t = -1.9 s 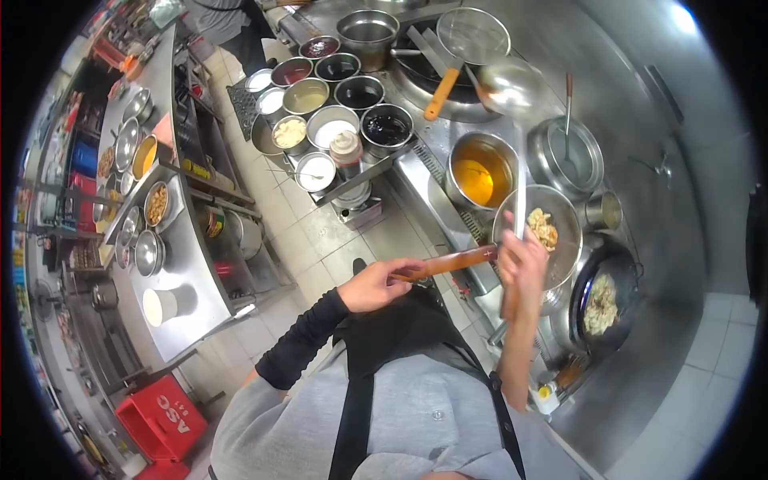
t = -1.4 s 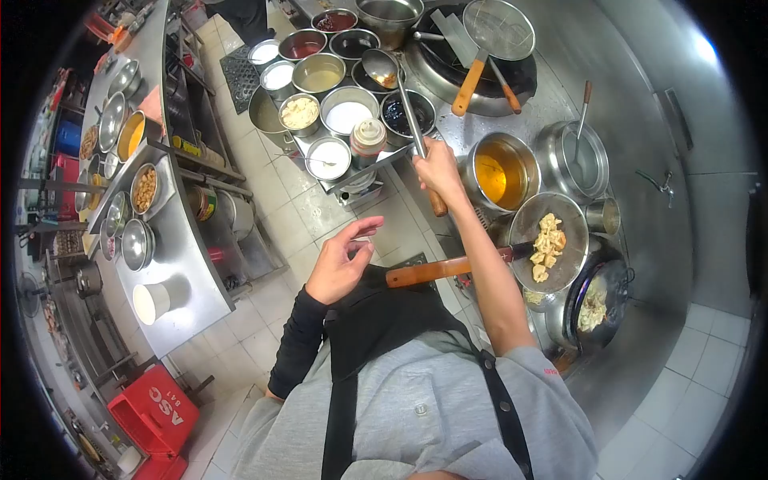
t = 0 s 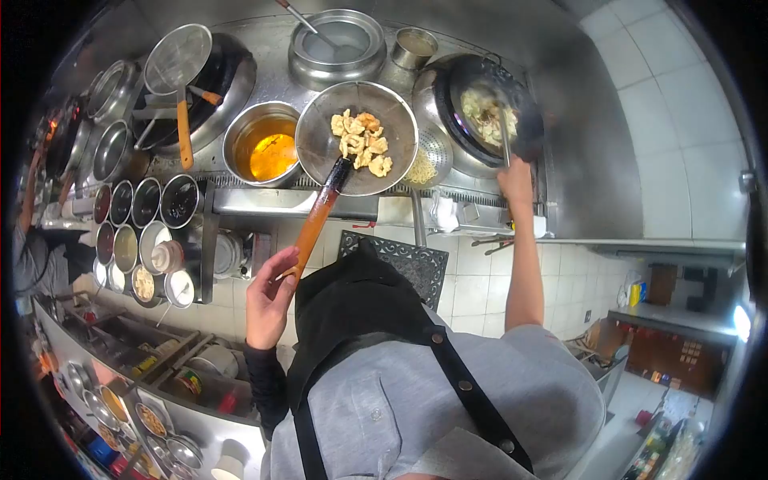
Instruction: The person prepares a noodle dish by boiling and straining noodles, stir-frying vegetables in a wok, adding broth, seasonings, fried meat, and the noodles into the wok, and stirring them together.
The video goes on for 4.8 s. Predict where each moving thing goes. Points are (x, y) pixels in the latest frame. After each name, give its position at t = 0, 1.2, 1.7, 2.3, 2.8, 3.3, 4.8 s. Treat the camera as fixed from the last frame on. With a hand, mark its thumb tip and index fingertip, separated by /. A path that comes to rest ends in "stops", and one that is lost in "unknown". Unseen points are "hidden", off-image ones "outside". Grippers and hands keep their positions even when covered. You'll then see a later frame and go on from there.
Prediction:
long steel ladle: (503, 134) (190, 240) (183, 241) (213, 142) (538, 147) (546, 158) (520, 158)
sauce squeeze bottle: (166, 257) (168, 261) (168, 264) (96, 297) (423, 117) (460, 93) (251, 170)
left hand: (290, 279)/(290, 251) (184, 250)/(154, 273) (178, 255)/(153, 271) (118, 298)/(83, 308) (443, 150)/(414, 103) (490, 113)/(493, 97) (296, 175)/(233, 176)
right hand: (507, 169)/(506, 163) (219, 266)/(219, 256) (208, 259)/(212, 259) (291, 205)/(262, 188) (542, 181)/(542, 168) (546, 192)/(541, 184) (535, 201)/(533, 194)

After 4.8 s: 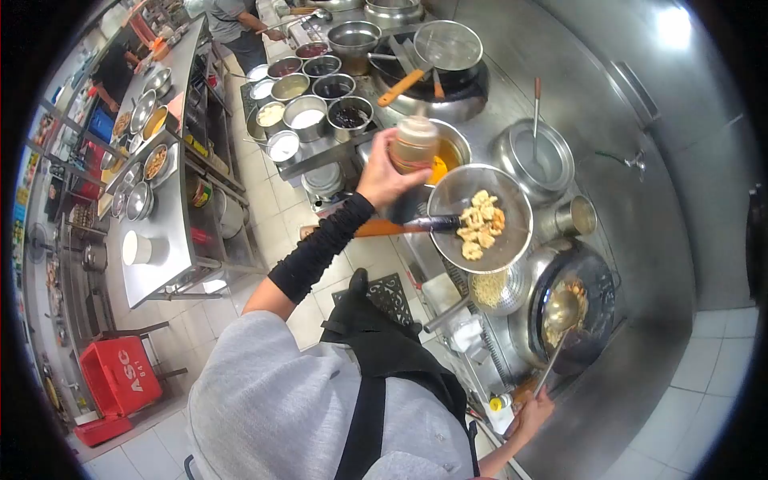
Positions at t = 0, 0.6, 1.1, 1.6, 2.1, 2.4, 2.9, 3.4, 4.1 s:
long steel ladle: (556, 354) (550, 377) (463, 194) (179, 169) (176, 177) (186, 170) (200, 157) (195, 148) (194, 143)
sauce squeeze bottle: (414, 144) (316, 120) stops
small seasoning spoon: (276, 148) (276, 148) (276, 148) (269, 145) (295, 155) (296, 148) (291, 132) (293, 150) (279, 121)
left hand: (430, 176)/(403, 133) (330, 125)/(302, 110) (374, 211)/(389, 191) (177, 186)/(186, 183) (163, 195)/(174, 196) (172, 183)/(183, 187) (186, 168)/(196, 172) (180, 162)/(190, 163) (178, 155)/(187, 158)
right hand: (530, 392)/(535, 388) (530, 395)/(534, 397) (420, 262)/(418, 251) (249, 150)/(256, 145) (285, 130)/(285, 139) (289, 134)/(287, 140) (270, 113)/(270, 117) (289, 132)/(287, 137) (273, 107)/(271, 111)

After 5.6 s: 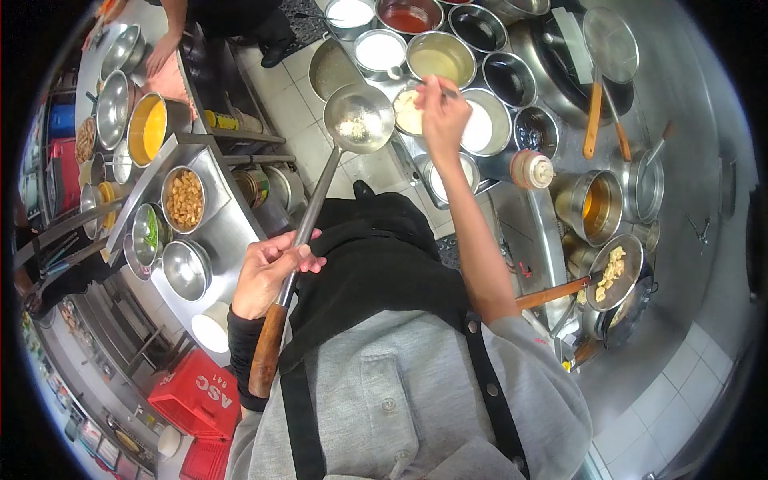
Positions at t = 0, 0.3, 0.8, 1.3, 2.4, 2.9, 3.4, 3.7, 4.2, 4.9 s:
wooden-handled mesh strainer: (614, 272) (614, 272) (614, 272) (614, 272) (614, 272) (614, 272) (614, 272) (602, 248) (619, 312) (639, 333)
long steel ladle: (314, 206) (300, 201) (290, 161) (426, 235) (621, 353) (619, 350) (623, 359) (626, 367) (627, 372) (633, 371)
small seasoning spoon: (437, 90) (392, 50) (411, 59) (477, 201) hidden hidden hidden hidden hidden hidden
fried meat pieces: (611, 272) (611, 272) (611, 272) (611, 272) (611, 272) (611, 272) (611, 272) (599, 249) (618, 309) (639, 331)
left hand: (303, 249)/(317, 233) (292, 245)/(303, 229) (283, 192)/(297, 186) (399, 304)/(401, 271) (573, 374)/(576, 371) (590, 352)/(591, 347) (581, 363)/(586, 355) (554, 310)/(566, 292) (572, 389)/(577, 368) (592, 401)/(603, 377)
right hand: (432, 80)/(424, 82) (403, 44)/(397, 49) (419, 53)/(408, 56) (479, 213)/(492, 205) (607, 360)/(607, 359) (608, 358)/(606, 357) (608, 373)/(611, 367) (608, 380)/(612, 375) (608, 390)/(610, 381) (620, 388)/(620, 379)

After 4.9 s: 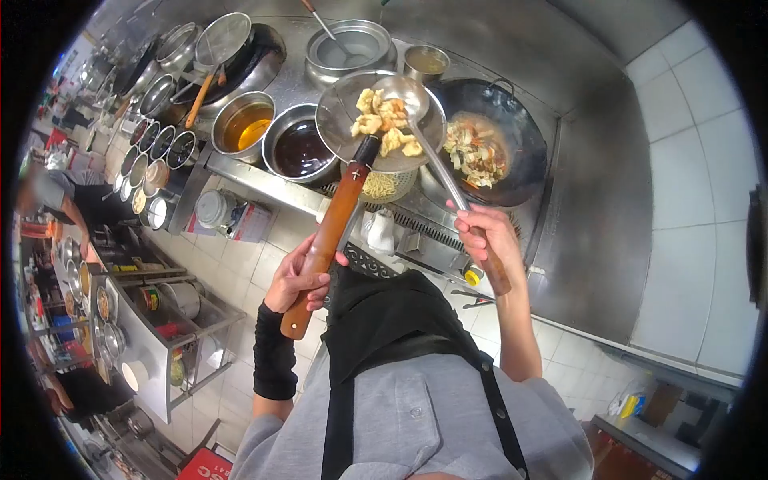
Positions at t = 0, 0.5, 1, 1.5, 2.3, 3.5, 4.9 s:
wooden-handled mesh strainer: (380, 121) (412, 134) (424, 126) (439, 133) (409, 132) (295, 133) (305, 133)
long steel ladle: (437, 162) (520, 189) (515, 178) (487, 184) (499, 176) (510, 192) (533, 196)
fried meat pieces: (384, 121) (427, 141) (440, 133) (452, 133) (438, 136) (309, 132) (317, 132)
left hand: (327, 282)/(329, 231) (361, 280)/(363, 233) (374, 271)/(374, 223) (374, 269)/(382, 226) (357, 287)/(356, 239) (281, 267)/(269, 241) (360, 230)/(363, 232)
right hand: (462, 214)/(451, 203) (518, 231)/(514, 227) (516, 246)/(524, 225) (504, 233)/(492, 223) (510, 234)/(497, 218) (530, 203)/(514, 203) (535, 229)/(535, 232)

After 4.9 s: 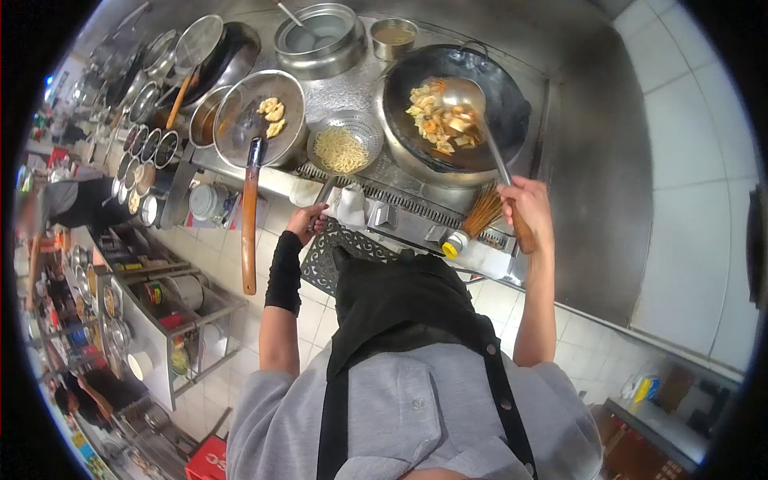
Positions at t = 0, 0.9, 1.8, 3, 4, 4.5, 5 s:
long steel ladle: (493, 150) (494, 195) (490, 134) (501, 146) (518, 156) (473, 120) (512, 155)
perforated steel skimmer: (344, 143) (368, 140) (386, 124) (449, 77) (363, 85) (344, 137) (345, 139)
boiled noodles: (340, 149) (359, 144) (377, 130) (470, 116) (452, 112) (445, 115) (453, 118)
left hand: (322, 205)/(327, 208) (320, 234)/(318, 241) (336, 241)/(335, 247) (408, 144)/(397, 126) (338, 180)/(345, 178) (320, 207)/(330, 204) (268, 222)/(245, 205)
right hand: (500, 188)/(500, 191) (522, 262)/(521, 237) (500, 169)/(501, 175) (505, 190)/(506, 196) (513, 207)/(516, 200) (489, 162)/(486, 159) (531, 222)/(534, 198)

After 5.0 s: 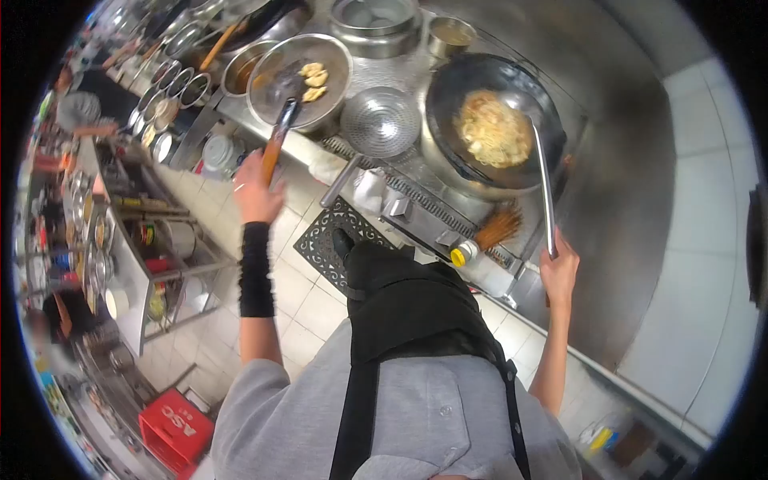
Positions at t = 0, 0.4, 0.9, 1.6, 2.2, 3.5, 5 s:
wooden-handled mesh strainer: (299, 82) (312, 77) (494, 94) (289, 74) (295, 82) (302, 128) (351, 104)
long steel ladle: (544, 180) (550, 201) (532, 180) (538, 256) (494, 268) stops
fried meat pieces: (313, 82) (327, 79) (507, 133) hidden hidden hidden hidden
gas valve lever: hidden hidden hidden (461, 287) (461, 287) (453, 276) (449, 275)
left hand: (286, 185)/(267, 162) (300, 245)/(297, 220) (412, 230)/(430, 193) (288, 221)/(291, 203) (250, 222)/(254, 201) (267, 212)/(270, 192) (326, 291)/(330, 291)
right hand: (549, 249)/(556, 227) (537, 256)/(537, 254) (531, 216)/(529, 221) (494, 298)/(506, 290) (435, 297)/(444, 280) (461, 260)/(453, 257) (454, 260)/(448, 260)

